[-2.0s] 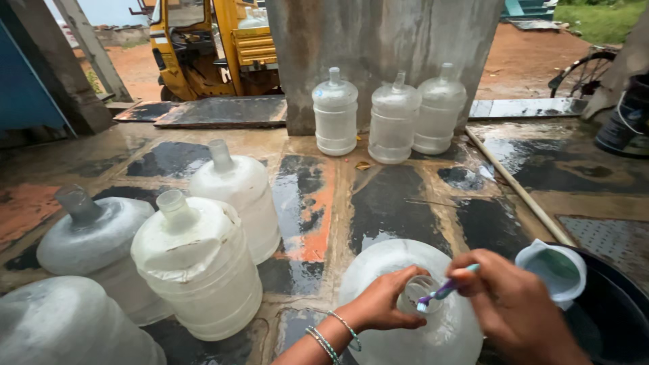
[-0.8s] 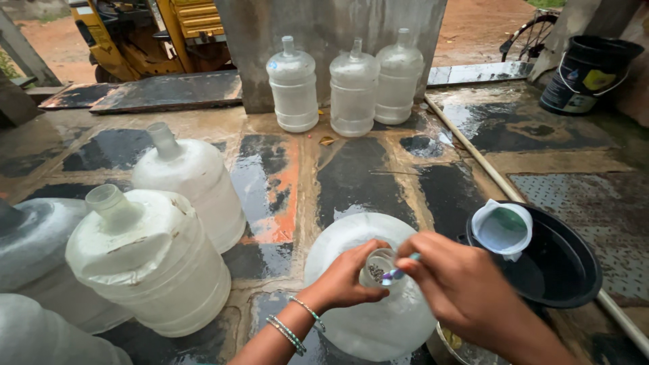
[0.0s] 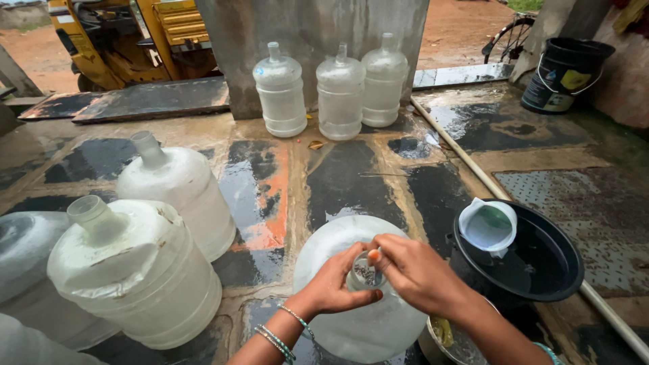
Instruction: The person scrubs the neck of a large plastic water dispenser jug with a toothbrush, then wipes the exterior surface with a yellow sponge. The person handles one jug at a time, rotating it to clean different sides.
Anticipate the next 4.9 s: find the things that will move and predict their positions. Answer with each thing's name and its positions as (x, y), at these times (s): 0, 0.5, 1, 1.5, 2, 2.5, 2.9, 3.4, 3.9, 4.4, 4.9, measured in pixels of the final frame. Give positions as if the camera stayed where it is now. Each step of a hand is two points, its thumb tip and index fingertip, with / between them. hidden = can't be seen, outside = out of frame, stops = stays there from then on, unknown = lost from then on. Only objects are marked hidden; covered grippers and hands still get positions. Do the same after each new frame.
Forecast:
purple and teal toothbrush: (376, 268) (377, 268) (378, 267) (390, 267) (397, 264) (384, 264) (373, 259) (390, 263) (399, 268) (390, 281) (384, 275)
large translucent plastic water jug: (361, 289) (363, 290) (362, 288) (362, 288) (362, 289) (363, 290) (364, 290) (366, 286) (376, 288) (380, 286) (372, 285)
left hand: (380, 296)/(378, 256) (351, 276)/(375, 251) (346, 271)/(371, 248) (350, 274)/(376, 243) (349, 283)/(376, 248) (354, 286)/(377, 248) (376, 297)/(379, 247) (385, 292)/(367, 244) (384, 304)/(387, 251) (388, 308)/(396, 270) (391, 311)/(388, 257)
right hand: (372, 252)/(375, 256) (375, 251)/(376, 255) (375, 250)/(382, 258) (394, 259)/(396, 262) (405, 246)/(406, 254) (385, 244)/(386, 245) (370, 252)/(377, 258) (394, 246)/(394, 249) (395, 244)/(396, 252) (382, 272)/(384, 274) (375, 264)/(378, 265)

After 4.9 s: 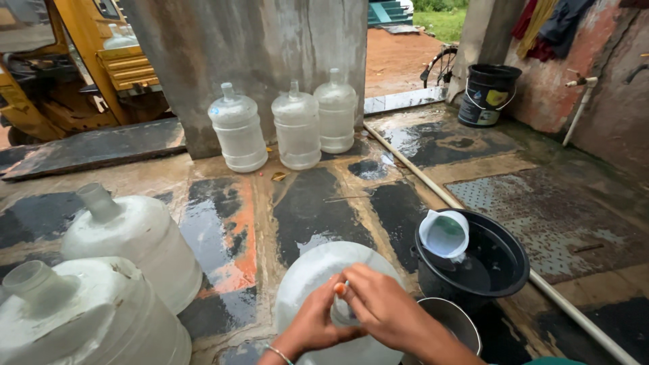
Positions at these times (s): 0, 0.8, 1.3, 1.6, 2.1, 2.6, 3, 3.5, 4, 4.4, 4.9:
purple and teal toothbrush: (348, 296) (351, 290) (346, 287) (352, 287) (349, 293) (338, 287) (355, 294) (352, 290) (345, 292) (346, 294) (352, 293)
left hand: (362, 331)/(353, 278) (352, 318)/(348, 273) stops
right hand: (339, 287)/(342, 287) (343, 291)/(347, 287) (343, 293)/(344, 287) (351, 274)/(351, 275) (336, 278)/(345, 284) (329, 289)/(331, 288) (354, 282)/(356, 283) (354, 272)/(353, 277) (343, 277)/(344, 279) (342, 277)/(347, 279) (352, 282)/(354, 282)

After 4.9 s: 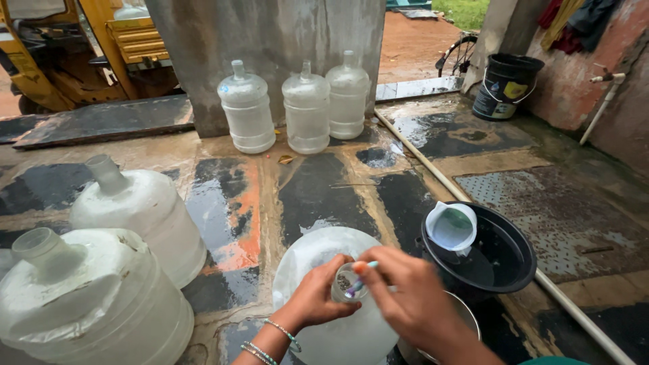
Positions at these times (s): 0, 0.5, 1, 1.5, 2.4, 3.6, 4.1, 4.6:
purple and teal toothbrush: (361, 281) (368, 278) (370, 273) (367, 272) (362, 281) (363, 282) (373, 279) (374, 266)
left hand: (357, 307)/(353, 268) (357, 306)/(353, 268) (356, 307)/(353, 269) (359, 309)/(355, 269) (359, 310)/(356, 272) (360, 307)/(358, 268) (362, 304)/(351, 261) (358, 291)/(342, 245)
right hand: (362, 269)/(364, 270) (374, 267)/(372, 265) (377, 257)/(375, 261) (372, 254)/(368, 264) (362, 267)/(367, 274) (366, 266)/(368, 270) (378, 262)/(380, 280) (382, 250)/(383, 259)

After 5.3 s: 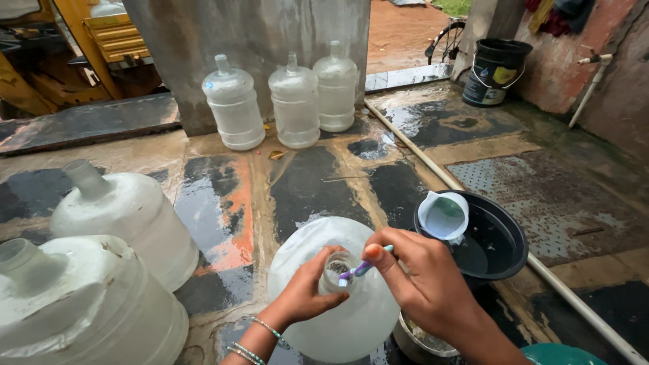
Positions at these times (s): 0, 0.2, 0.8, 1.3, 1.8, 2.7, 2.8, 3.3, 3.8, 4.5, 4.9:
purple and teal toothbrush: (365, 267) (351, 268) (344, 273) (350, 274) (352, 276) (350, 280) (360, 279) (346, 282) (345, 271) (342, 279) (350, 269)
large translucent plastic water jug: (334, 289) (337, 293) (331, 295) (331, 294) (329, 294) (332, 299) (333, 299) (332, 298) (334, 295) (329, 303) (325, 302)
left hand: (345, 297)/(345, 254) (350, 304)/(352, 259) (346, 302)/(345, 259) (345, 301)/(344, 263) (344, 301)/(345, 261) (347, 307)/(348, 265) (346, 308)/(347, 265) (347, 307)/(347, 262) (357, 295)/(333, 253) (342, 312)/(338, 270) (337, 306)/(335, 264)
right hand: (370, 248)/(371, 253) (347, 258)/(355, 263) (341, 261)/(348, 266) (349, 259)/(354, 268) (357, 265)/(360, 268) (347, 258)/(354, 272) (365, 259)/(370, 271) (345, 270)/(350, 271) (335, 264)/(344, 266) (333, 265)/(338, 272) (356, 248)/(355, 264)

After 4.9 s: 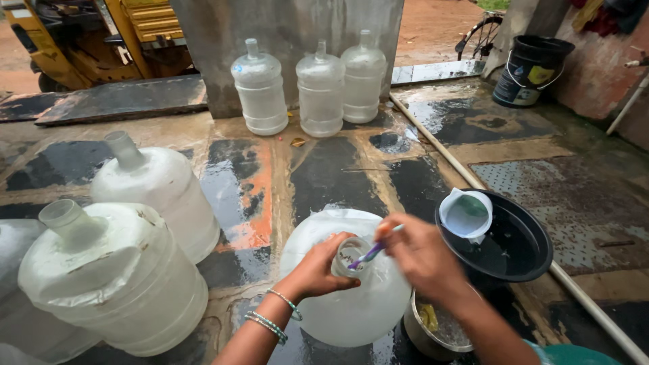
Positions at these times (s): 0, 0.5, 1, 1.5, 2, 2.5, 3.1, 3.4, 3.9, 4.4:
purple and teal toothbrush: (376, 248) (380, 252) (390, 248) (382, 254) (371, 258) (364, 254) (366, 252) (391, 262) (380, 260) (376, 247)
large translucent plastic water jug: (346, 280) (347, 282) (345, 281) (348, 281) (352, 281) (351, 284) (352, 284) (352, 284) (353, 281) (359, 284)
left hand: (358, 285)/(358, 245) (362, 287)/(362, 249) (358, 285)/(356, 246) (362, 289)/(363, 252) (367, 293)/(369, 246) (366, 290)/(371, 252) (367, 293)/(368, 249) (364, 291)/(366, 255) (365, 291)/(368, 249) (372, 293)/(371, 252)
right hand: (385, 228)/(381, 245) (389, 233)/(387, 244) (407, 218)/(397, 240) (389, 229)/(385, 247) (371, 237)/(368, 246) (355, 250)/(353, 251) (357, 243)/(365, 257) (403, 233)/(399, 256) (378, 239)/(378, 249) (365, 242)/(368, 249)

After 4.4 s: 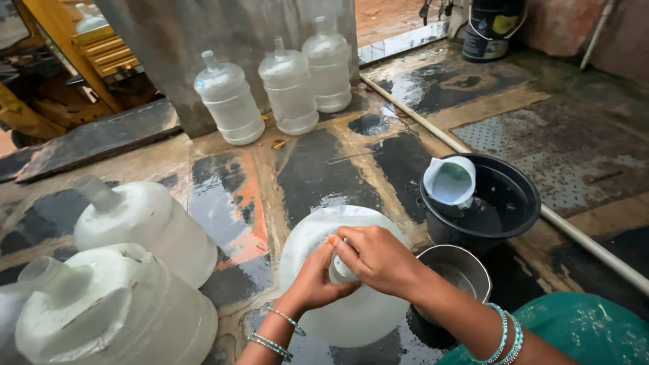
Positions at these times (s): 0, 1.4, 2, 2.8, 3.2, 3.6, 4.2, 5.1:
purple and teal toothbrush: (345, 241) (366, 257) (362, 261) (356, 249) (358, 242) (346, 238) (364, 240) (348, 253)
right hand: (332, 238)/(338, 244) (363, 236)/(369, 248) (360, 241)/(367, 248) (357, 222)/(354, 239) (358, 219)/(357, 234) (341, 240)/(338, 247) (379, 213)/(372, 224) (341, 234)/(350, 243)

